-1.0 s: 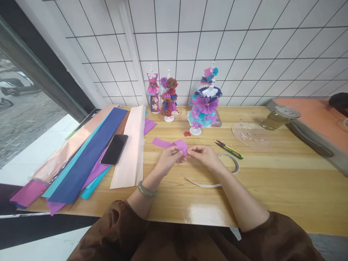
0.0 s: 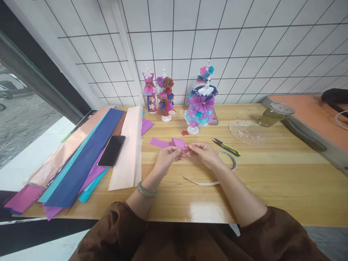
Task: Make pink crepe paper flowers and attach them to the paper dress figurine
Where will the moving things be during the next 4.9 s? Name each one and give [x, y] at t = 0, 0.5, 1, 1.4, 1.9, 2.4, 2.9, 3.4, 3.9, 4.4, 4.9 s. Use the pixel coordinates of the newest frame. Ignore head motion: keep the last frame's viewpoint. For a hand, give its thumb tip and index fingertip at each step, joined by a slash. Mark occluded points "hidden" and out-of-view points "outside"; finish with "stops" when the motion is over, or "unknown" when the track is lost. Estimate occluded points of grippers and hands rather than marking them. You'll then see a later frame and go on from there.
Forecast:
left hand: [181, 149]/[182, 151] [181, 150]/[181, 151] [182, 150]/[178, 148] [184, 151]/[178, 142] [183, 152]/[177, 140] [183, 152]/[179, 140] [183, 152]/[180, 140] [183, 152]/[184, 149] stops

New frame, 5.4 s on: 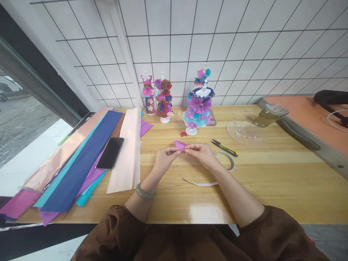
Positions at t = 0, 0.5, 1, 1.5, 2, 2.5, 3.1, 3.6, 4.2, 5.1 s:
left hand: [182, 153]/[182, 150] [181, 153]/[179, 146] [182, 153]/[178, 141] [183, 153]/[179, 141] [182, 153]/[180, 142] [181, 152]/[179, 143] [181, 153]/[182, 151] [181, 153]/[182, 149] [181, 152]/[182, 151] [181, 152]/[175, 141]

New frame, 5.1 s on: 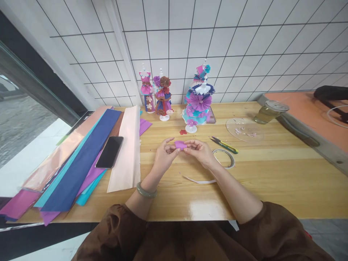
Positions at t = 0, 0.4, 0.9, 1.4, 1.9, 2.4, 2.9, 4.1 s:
left hand: [181, 150]/[175, 139] [181, 150]/[175, 137] [181, 151]/[177, 139] [180, 151]/[183, 147] [179, 150]/[182, 149] stops

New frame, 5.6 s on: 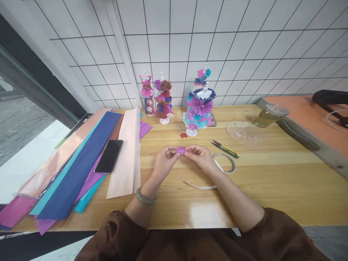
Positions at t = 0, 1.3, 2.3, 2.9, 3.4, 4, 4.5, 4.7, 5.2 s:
pink-purple crepe paper strip: [181, 150] [181, 150] [181, 149] [182, 151] [185, 144] stops
left hand: [181, 154]/[178, 150] [181, 156]/[182, 151] [180, 156]/[182, 154] [180, 155]/[183, 155] [181, 155]/[181, 155] [181, 155]/[181, 154] [182, 155]/[179, 144] stops

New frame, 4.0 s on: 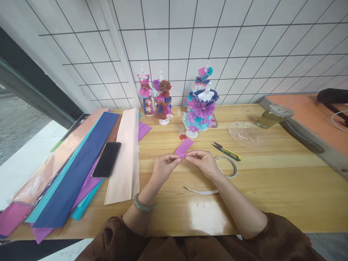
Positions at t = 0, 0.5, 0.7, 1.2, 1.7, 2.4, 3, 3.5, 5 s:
left hand: [181, 160]/[181, 159] [182, 160]/[179, 148] [181, 160]/[178, 148] [180, 160]/[179, 149] [180, 161]/[183, 155] [181, 160]/[183, 158] [181, 160]/[182, 158] [180, 160]/[181, 157] [182, 160]/[178, 148]

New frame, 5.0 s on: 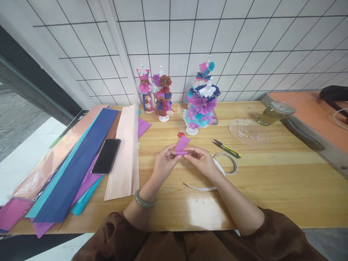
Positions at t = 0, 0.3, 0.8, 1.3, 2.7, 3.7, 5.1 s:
left hand: [182, 157]/[178, 145] [181, 156]/[179, 147] [180, 157]/[182, 154] [179, 157]/[182, 156] [182, 157]/[182, 155] [182, 157]/[182, 155] [181, 158]/[182, 152]

